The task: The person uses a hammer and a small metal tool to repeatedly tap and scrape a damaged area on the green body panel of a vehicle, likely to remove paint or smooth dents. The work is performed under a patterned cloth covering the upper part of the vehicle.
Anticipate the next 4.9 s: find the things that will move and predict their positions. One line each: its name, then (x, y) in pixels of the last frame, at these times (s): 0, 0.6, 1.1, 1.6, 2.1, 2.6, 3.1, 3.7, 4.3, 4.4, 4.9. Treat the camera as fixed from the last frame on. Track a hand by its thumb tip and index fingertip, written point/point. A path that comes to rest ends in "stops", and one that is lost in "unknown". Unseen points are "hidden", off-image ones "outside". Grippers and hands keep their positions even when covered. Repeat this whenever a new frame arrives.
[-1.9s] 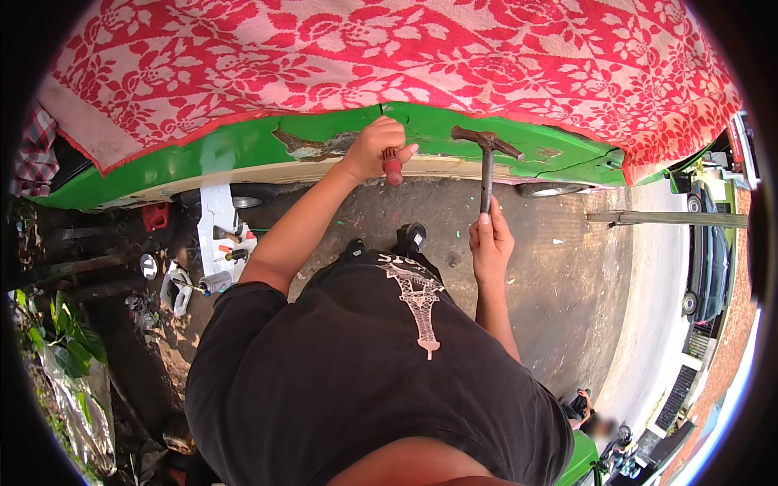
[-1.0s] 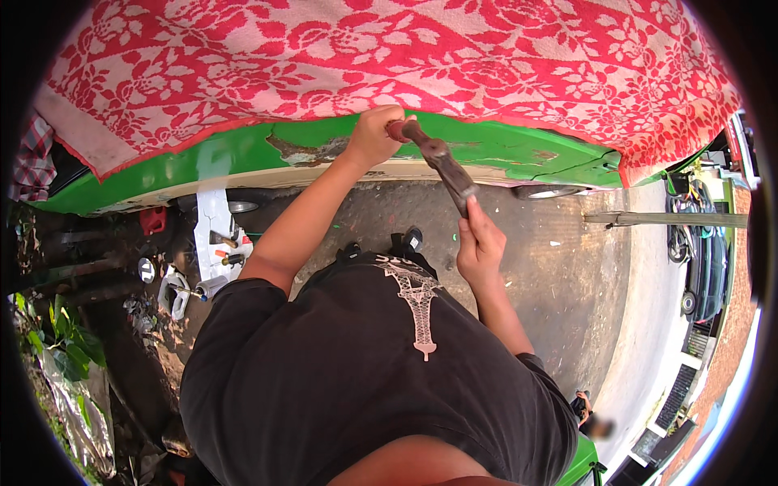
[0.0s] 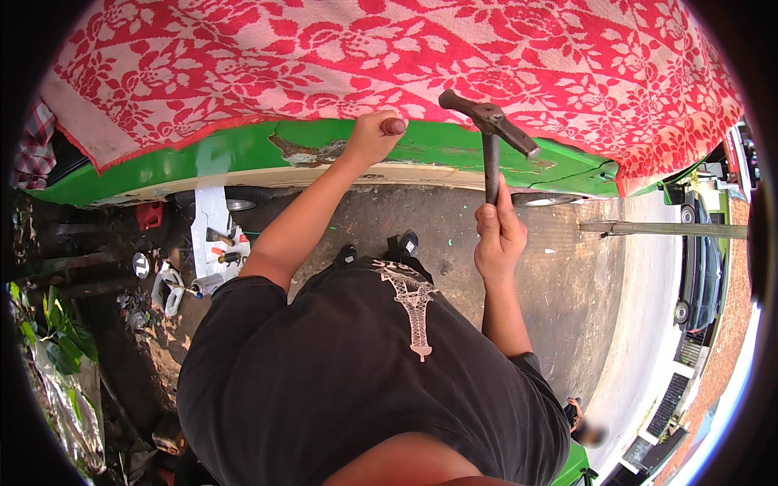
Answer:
metal hammer: (490, 141) (474, 163) (469, 165) (463, 166) (464, 164) (465, 160) (461, 138) (450, 101) (464, 95) (458, 98) (427, 97)
red-handled screwdriver: (391, 126) (393, 172) (394, 149) (389, 185) (393, 170) (371, 174) (355, 146) (365, 119) (369, 97) (372, 105) (369, 112)
red floral patterned cloth: (389, 63) (389, 63) (389, 63) (389, 63) (389, 63) (389, 63) (389, 63) (428, 57) (430, 46) (424, 47) (408, 46)
left hand: (407, 126)/(392, 133) (413, 156)/(392, 158) (420, 134)/(393, 134) (409, 170)/(386, 173) (414, 149)/(391, 151) (392, 157)/(370, 163) (368, 142)/(369, 143) (356, 121)/(366, 101) (365, 100)/(367, 84) (363, 109)/(366, 90) (368, 119)/(373, 101)
right hand: (481, 204)/(494, 176) (473, 220)/(481, 195) (470, 223)/(479, 196) (465, 224)/(473, 198) (465, 223)/(472, 198) (457, 213)/(453, 211) (441, 166)/(441, 178) (448, 122)/(451, 123) (445, 110)/(447, 113) (444, 111)/(446, 115) (418, 113)/(425, 125)

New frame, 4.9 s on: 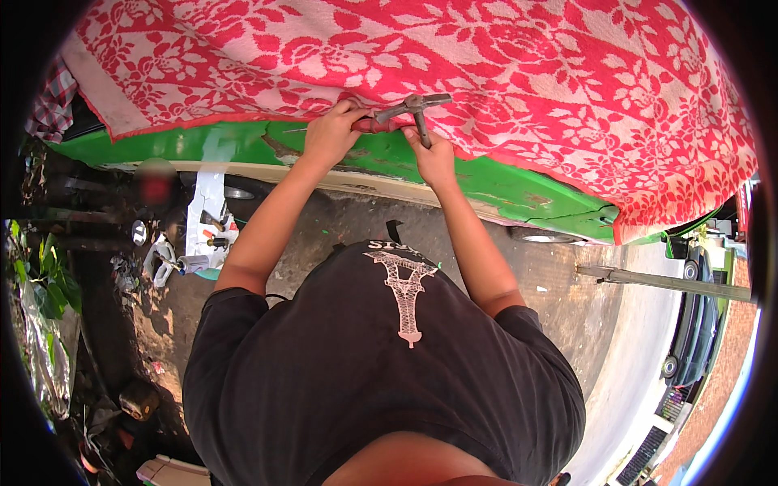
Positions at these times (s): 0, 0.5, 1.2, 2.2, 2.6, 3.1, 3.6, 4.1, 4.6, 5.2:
metal hammer: (419, 115) (442, 122) (453, 122) (470, 210) (469, 231) (469, 211) (472, 194) (454, 155) (449, 126) (451, 151)
red-handled screwdriver: (361, 124) (368, 133) (359, 136) (377, 196) (377, 176) (374, 170) (346, 114) (378, 123) (367, 128) (359, 142)
red floral patterned cloth: (401, 62) (390, 64) (387, 74) (408, 72) stops
left hand: (359, 130)/(367, 113) (359, 135)/(370, 117) (356, 143)/(366, 125) (397, 187)/(374, 182) (398, 170)/(376, 165) (396, 161)/(372, 161) (365, 134)/(356, 129) (382, 139)/(375, 134) (374, 144)/(370, 138) (377, 152)/(365, 144)
right hand: (407, 131)/(415, 143) (420, 126)/(422, 142) (427, 136)/(426, 139) (453, 245)/(455, 231) (449, 266)/(454, 251) (454, 258)/(458, 240) (456, 239)/(460, 220) (449, 221)/(460, 193) (452, 198)/(462, 164) (454, 216)/(465, 187)

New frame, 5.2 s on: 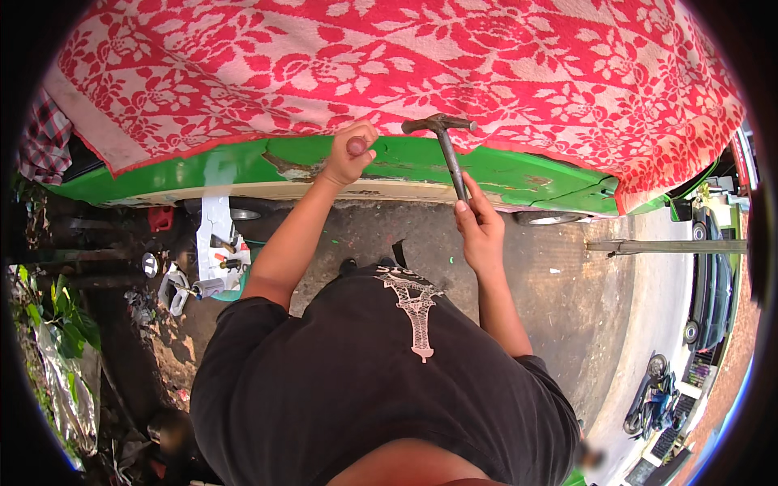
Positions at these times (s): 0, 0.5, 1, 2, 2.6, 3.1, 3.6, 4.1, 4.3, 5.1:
metal hammer: (445, 143) (466, 164) (453, 196) (455, 179) (438, 145) (492, 160) (491, 186) (484, 187) (484, 187) (476, 180)
red-handled screwdriver: (356, 147) (392, 189) (376, 171) (383, 143) (378, 125) (341, 162) (361, 197) (380, 202) (381, 201) (365, 197)
left hand: (374, 155)/(362, 148) (407, 184)/(391, 179) (394, 159)/(381, 161) (398, 139)/(387, 141) (392, 127)/(381, 134) (365, 158)/(353, 165) (374, 190)/(374, 175) (385, 196)/(396, 183) (386, 196)/(398, 182) (381, 192)/(381, 180)
right hand: (457, 206)/(463, 177) (470, 223)/(479, 196) (458, 242)/(464, 216) (457, 224)/(461, 199) (462, 198)/(461, 170) (488, 217)/(483, 201) (481, 235)/(480, 216) (475, 237)/(473, 218) (476, 238)/(474, 219) (471, 235)/(469, 215)

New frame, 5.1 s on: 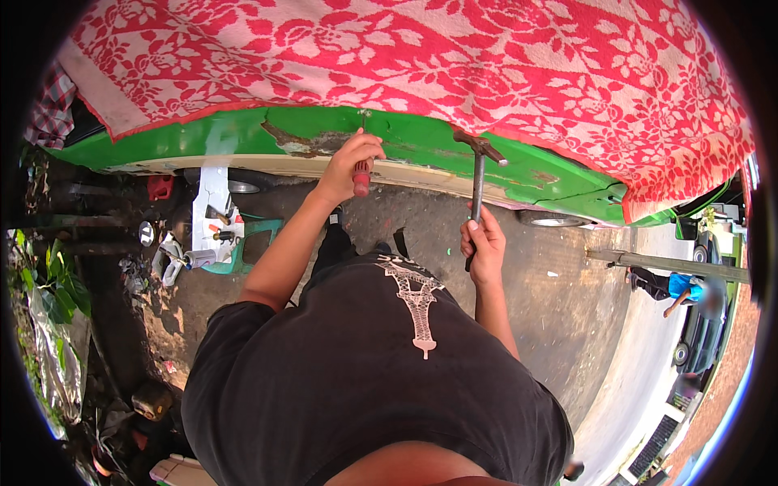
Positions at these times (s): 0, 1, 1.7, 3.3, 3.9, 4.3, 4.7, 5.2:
metal hammer: (479, 166) (390, 180) (424, 133) (467, 148) (474, 158) (478, 160) (471, 158) (471, 157)
red-handled screwdriver: (361, 174) (359, 136) (377, 108) (370, 168) (401, 162) (395, 163) (359, 177) (355, 174)
left hand: (378, 169)/(380, 157) (373, 142)/(371, 134) (382, 113)/(384, 113) (375, 168)/(377, 156) (395, 157)/(398, 156) (395, 158)/(405, 152) (377, 160)/(378, 149) (372, 156)/(372, 147)
right hand: (469, 223)/(469, 202) (430, 223)/(429, 194) (450, 193)/(452, 163) (470, 210)/(477, 183) (475, 218)/(481, 193) (476, 219)/(483, 195) (473, 217)/(478, 193) (473, 216)/(478, 191)

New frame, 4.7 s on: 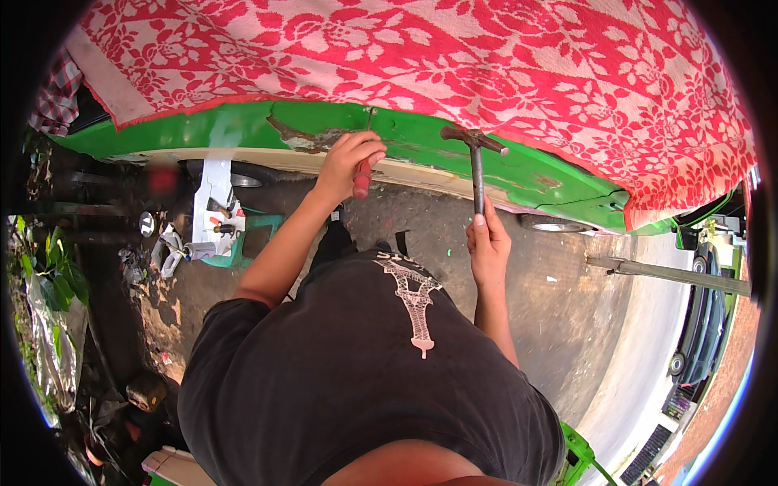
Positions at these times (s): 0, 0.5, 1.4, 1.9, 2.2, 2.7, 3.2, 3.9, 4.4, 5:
metal hammer: (475, 159) (474, 158) (372, 175) (391, 143) (396, 107) (403, 91) (436, 94) (461, 130) (460, 139) (455, 141)
red-handled screwdriver: (362, 174) (359, 171) (357, 131) (360, 114) (348, 87) (363, 83) (372, 112) (353, 163) (358, 168) (373, 159)
left hand: (381, 158)/(382, 147) (376, 153)/(376, 144) (378, 119)/(374, 117) (381, 112)/(376, 112) (366, 98)/(365, 98) (376, 96)/(374, 95) (379, 116)/(374, 116) (366, 146)/(370, 141) (366, 163)/(367, 151) (377, 156)/(375, 147)
right hand: (475, 218)/(481, 194) (475, 217)/(481, 192) (426, 224)/(417, 193) (432, 196)/(431, 163) (441, 167)/(439, 135) (445, 155)/(444, 122) (458, 164)/(459, 133) (470, 194)/(475, 167) (469, 204)/(472, 177) (466, 205)/(468, 177)

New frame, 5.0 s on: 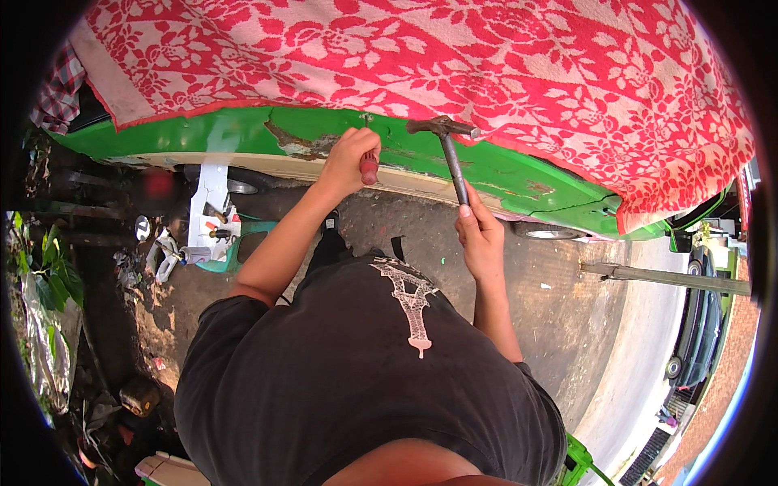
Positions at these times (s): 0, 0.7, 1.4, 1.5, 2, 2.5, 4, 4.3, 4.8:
metal hammer: (449, 147) (446, 153) (443, 150) (441, 149) (337, 175) (297, 162) (316, 127) (355, 130) (427, 146)
red-handled screwdriver: (368, 165) (335, 154) (332, 144) (328, 141) (336, 132) (332, 128) hidden (334, 122) (323, 131)
left hand: (373, 162)/(371, 153) (357, 143)/(358, 133) (356, 134)/(357, 127) (352, 133)/(353, 126) (352, 128)/(355, 121) (354, 125)/(357, 120) (357, 120)/(359, 114) (353, 126)/(354, 123) (349, 127)/(353, 121)
right hand: (459, 210)/(462, 183) (458, 216)/(460, 189) (457, 213)/(459, 186) (455, 213)/(457, 186) (396, 226)/(379, 194) (358, 218)/(337, 183) (369, 195)/(357, 155) (390, 194)/(393, 159) (432, 216)/(445, 188)

